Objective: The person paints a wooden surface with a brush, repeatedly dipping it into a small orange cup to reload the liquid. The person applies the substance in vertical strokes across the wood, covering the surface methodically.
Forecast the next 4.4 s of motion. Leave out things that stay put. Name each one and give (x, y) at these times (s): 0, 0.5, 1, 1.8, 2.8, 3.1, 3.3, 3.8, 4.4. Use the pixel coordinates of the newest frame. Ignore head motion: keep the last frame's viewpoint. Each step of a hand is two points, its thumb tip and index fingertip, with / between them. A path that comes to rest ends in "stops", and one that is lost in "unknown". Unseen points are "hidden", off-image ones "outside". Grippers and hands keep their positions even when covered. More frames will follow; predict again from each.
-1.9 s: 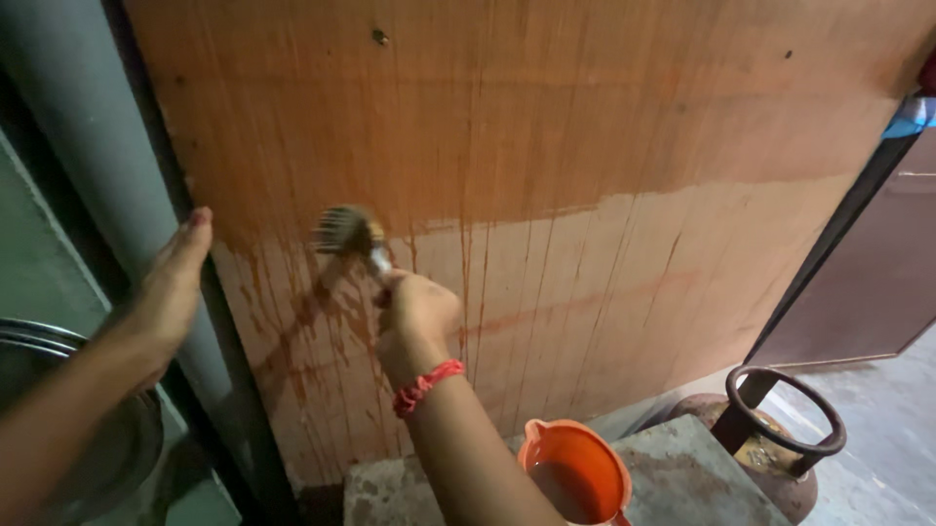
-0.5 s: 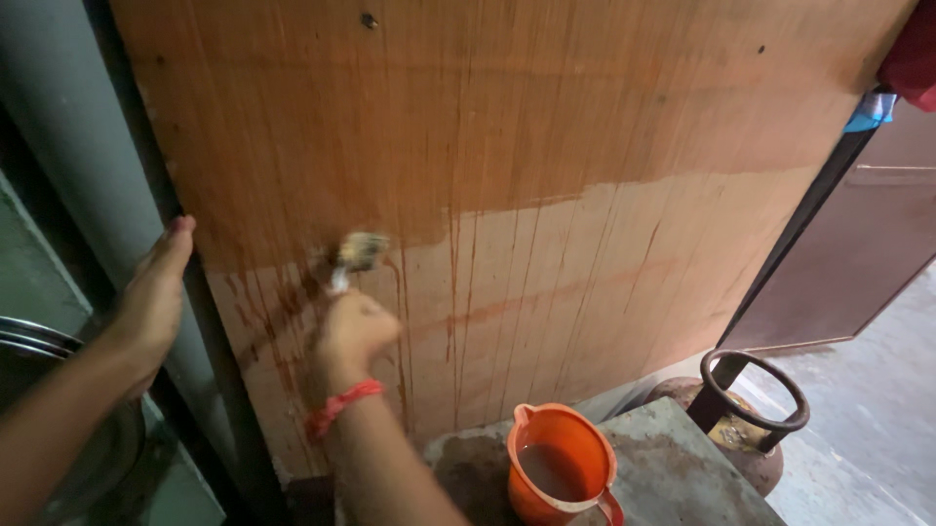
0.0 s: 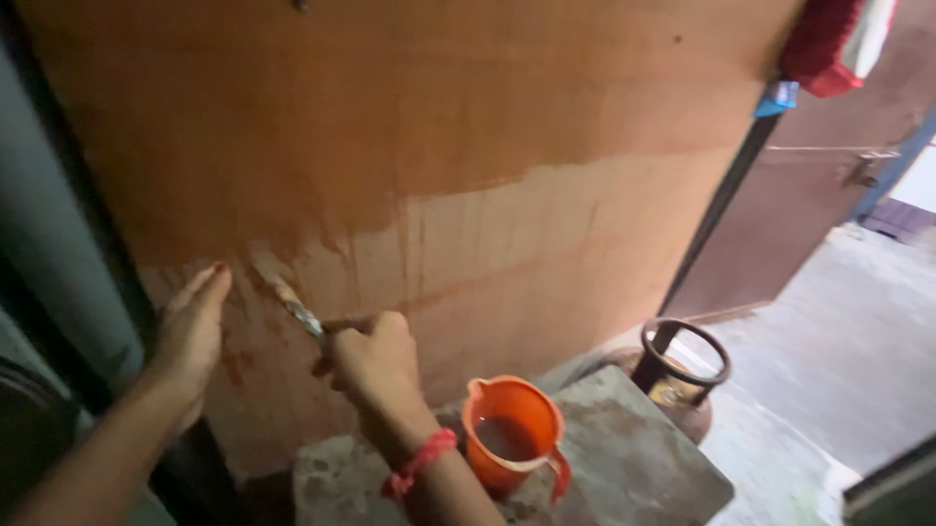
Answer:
paintbrush with blue-tipped handle: (301, 314) (527, 374) (577, 406) (542, 407) (603, 346) (587, 299) (508, 283) (330, 297) (219, 277)
left hand: (221, 269)/(211, 269) (439, 344)/(428, 341) (488, 384)/(472, 362) (544, 465)/(478, 374) (543, 446)/(491, 366) (534, 366)/(502, 298) (454, 328)/(427, 269) (283, 337)/(299, 263) (146, 269)/(113, 207)
right hand: (343, 341)/(321, 333) (548, 374)/(539, 363) (587, 390)/(582, 384) (542, 397)/(542, 399) (595, 326)/(599, 322) (588, 292)/(589, 294) (523, 274)/(522, 279) (354, 291)/(332, 309) (235, 284)/(226, 283)

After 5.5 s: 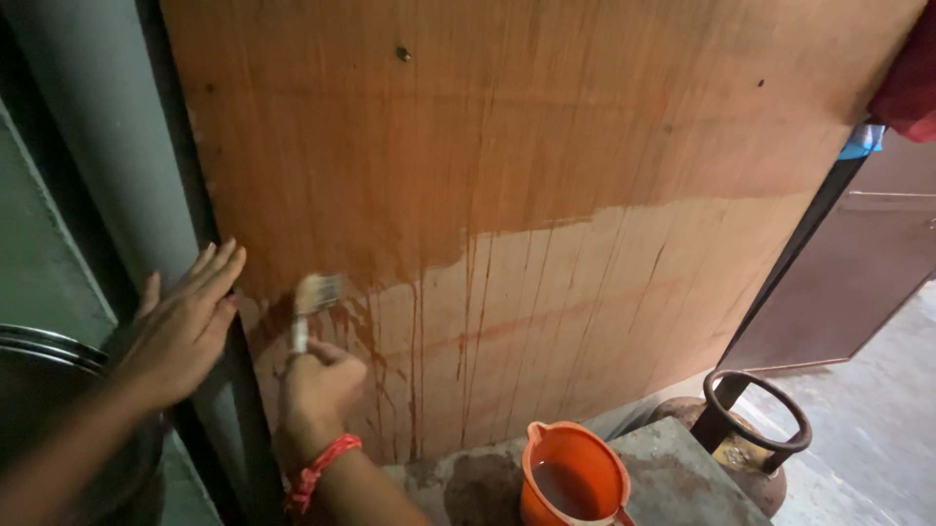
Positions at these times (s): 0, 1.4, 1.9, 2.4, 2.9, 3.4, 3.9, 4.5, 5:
paintbrush with blue-tipped handle: (301, 330) (398, 318) (550, 276) (538, 264) (550, 265) (525, 275) (673, 232) (607, 263) (713, 233)
left hand: (234, 295)/(235, 244) (312, 302)/(320, 255) (429, 277)/(429, 236) (450, 268)/(448, 228) (428, 248)/(431, 206) (453, 247)/(454, 206) (548, 232)/(545, 192) (580, 203)/(570, 194) (619, 207)/(609, 165)
right hand: (303, 363)/(300, 345) (425, 335)/(405, 324) (556, 288)/(548, 280) (554, 279)/(539, 270) (548, 279)/(543, 267) (546, 288)/(533, 283) (674, 248)/(668, 242) (620, 272)/(608, 268) (713, 246)/(708, 240)

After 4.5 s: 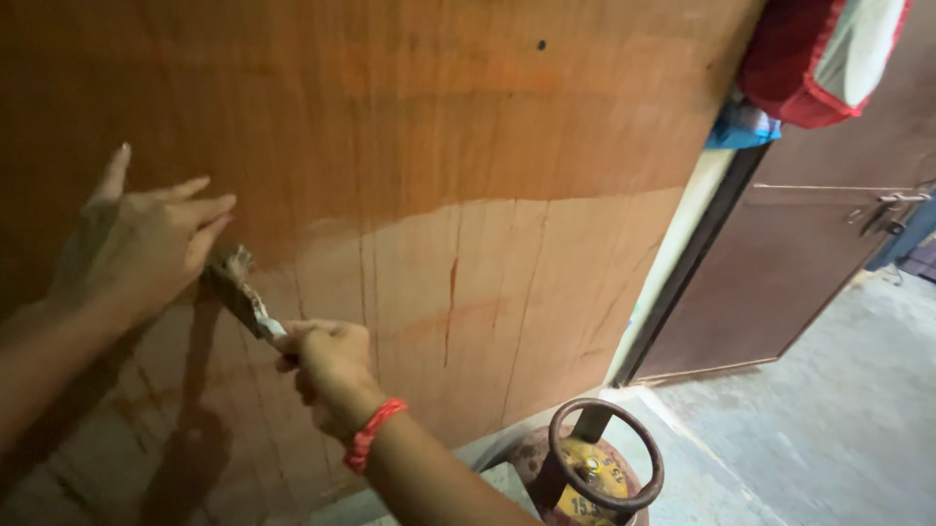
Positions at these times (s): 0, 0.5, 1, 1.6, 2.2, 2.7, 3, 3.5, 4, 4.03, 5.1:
paintbrush with blue-tipped handle: (266, 323) (506, 258) (350, 316) (546, 254) (432, 258) (595, 232) (515, 241) (622, 222) (614, 223) (606, 223) (679, 220)
left hand: (219, 225)/(222, 208) (299, 230)/(280, 162) (327, 227)/(312, 168) (370, 220)/(363, 159) (384, 213)/(392, 162) (454, 202)/(462, 159) (492, 199)/(495, 162) (533, 213)/(533, 181) (537, 205)/(543, 170) (537, 203)/(544, 170) (591, 208)/(600, 178)
right hand: (287, 339)/(278, 329) (503, 276)/(500, 267) (389, 318)/(364, 315) (543, 276)/(541, 265) (453, 271)/(445, 268) (591, 250)/(582, 246) (527, 251)/(519, 246) (631, 232)/(629, 231) (614, 234)/(613, 235) (608, 233)/(606, 235) (678, 234)/(676, 229)

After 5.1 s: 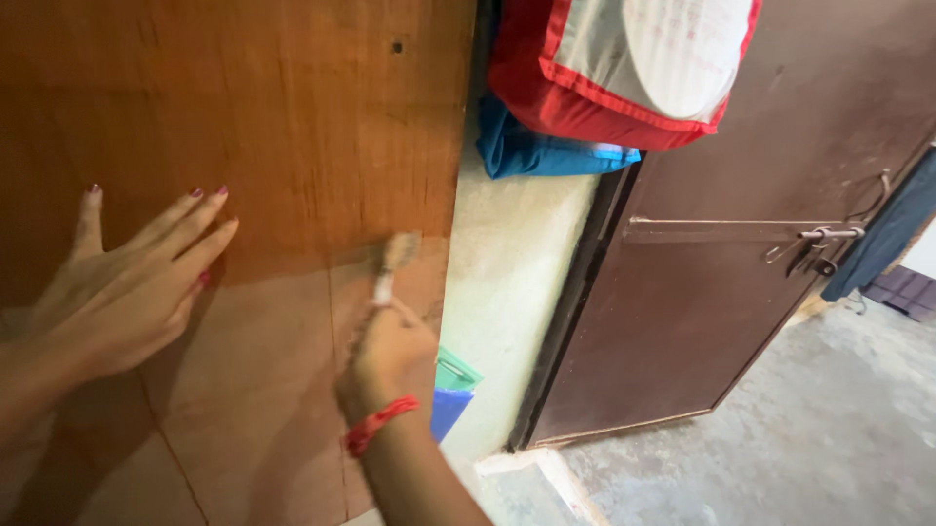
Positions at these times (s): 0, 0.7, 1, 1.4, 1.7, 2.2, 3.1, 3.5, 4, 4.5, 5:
paintbrush with blue-tipped handle: (383, 288) (373, 291) (448, 272) (393, 273) (303, 301) (396, 290) (396, 308) (396, 315) (391, 313) (423, 309) (444, 317)
left hand: (191, 276)/(224, 220) (219, 276)/(245, 224) (239, 263)/(264, 215) (252, 262)/(274, 214) (263, 256)/(293, 207) (328, 280)/(347, 241) (247, 307)/(269, 249) (286, 312)/(312, 264) (306, 300)/(333, 237) (330, 304)/(330, 266) (315, 309)/(313, 270)
right hand: (384, 310)/(371, 304) (386, 304)/(381, 300) (450, 296)/(446, 285) (384, 294)/(381, 286) (317, 316)/(314, 310) (415, 309)/(408, 303) (260, 368)/(247, 369) (411, 330)/(404, 325) (400, 348)/(387, 340) (438, 322)/(435, 319) (444, 336)/(434, 332)

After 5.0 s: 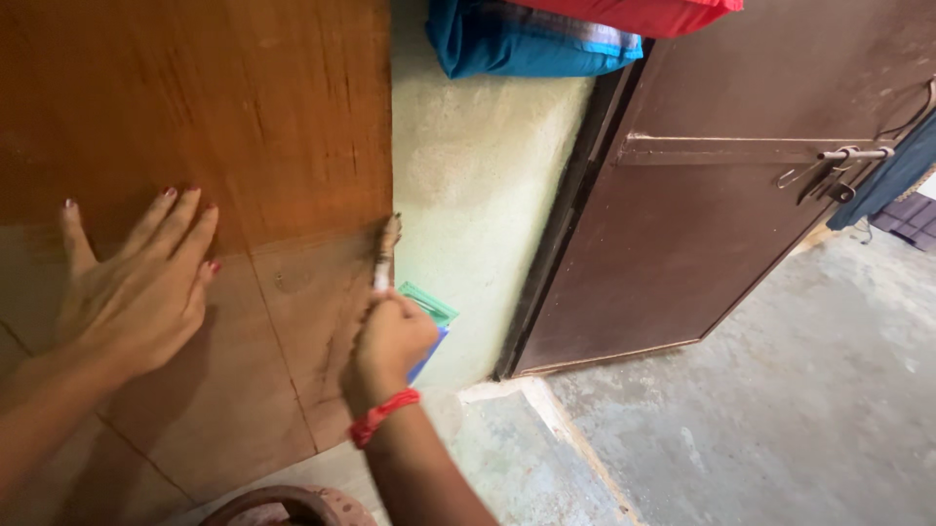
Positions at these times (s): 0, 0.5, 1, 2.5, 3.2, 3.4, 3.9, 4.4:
paintbrush with blue-tipped handle: (383, 270) (297, 295) (350, 290) (369, 283) (379, 287) (444, 281) (232, 367) (421, 302)
left hand: (202, 262)/(200, 209) (178, 264)/(175, 211) (203, 265)/(201, 213) (216, 281)/(213, 230) (231, 292)/(230, 243) (222, 296)/(219, 247) (219, 307)/(216, 259) (213, 329)/(210, 271)
right hand: (384, 295)/(370, 290) (314, 309)/(313, 311) (365, 316)/(357, 311) (373, 305)/(361, 293) (388, 299)/(384, 296) (441, 301)/(443, 294) (250, 372)/(242, 371) (421, 313)/(425, 315)

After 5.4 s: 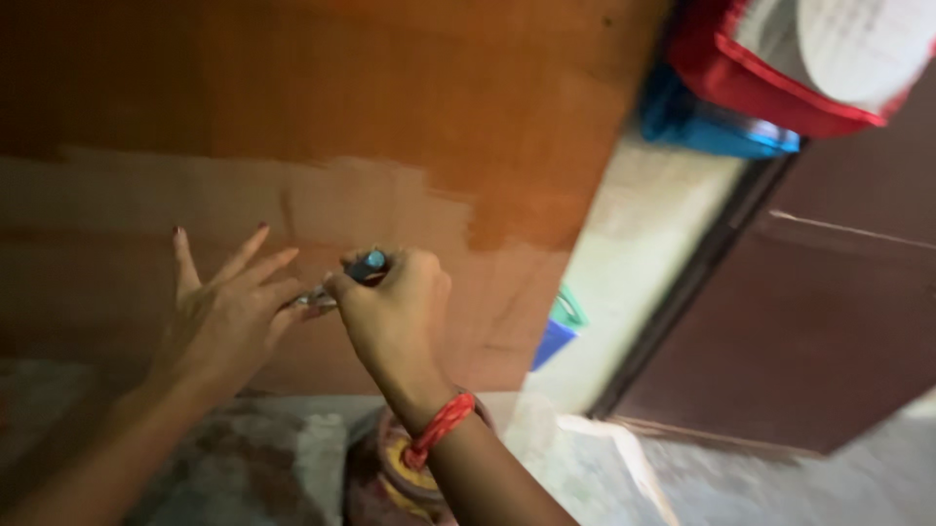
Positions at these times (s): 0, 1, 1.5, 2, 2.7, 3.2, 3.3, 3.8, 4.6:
paintbrush with blue-tipped handle: (325, 295) outside outside outside outside outside outside outside outside
left hand: (303, 313)/(309, 286) outside outside outside outside outside outside outside outside
right hand: (332, 274)/(350, 266) outside outside outside outside outside outside outside outside

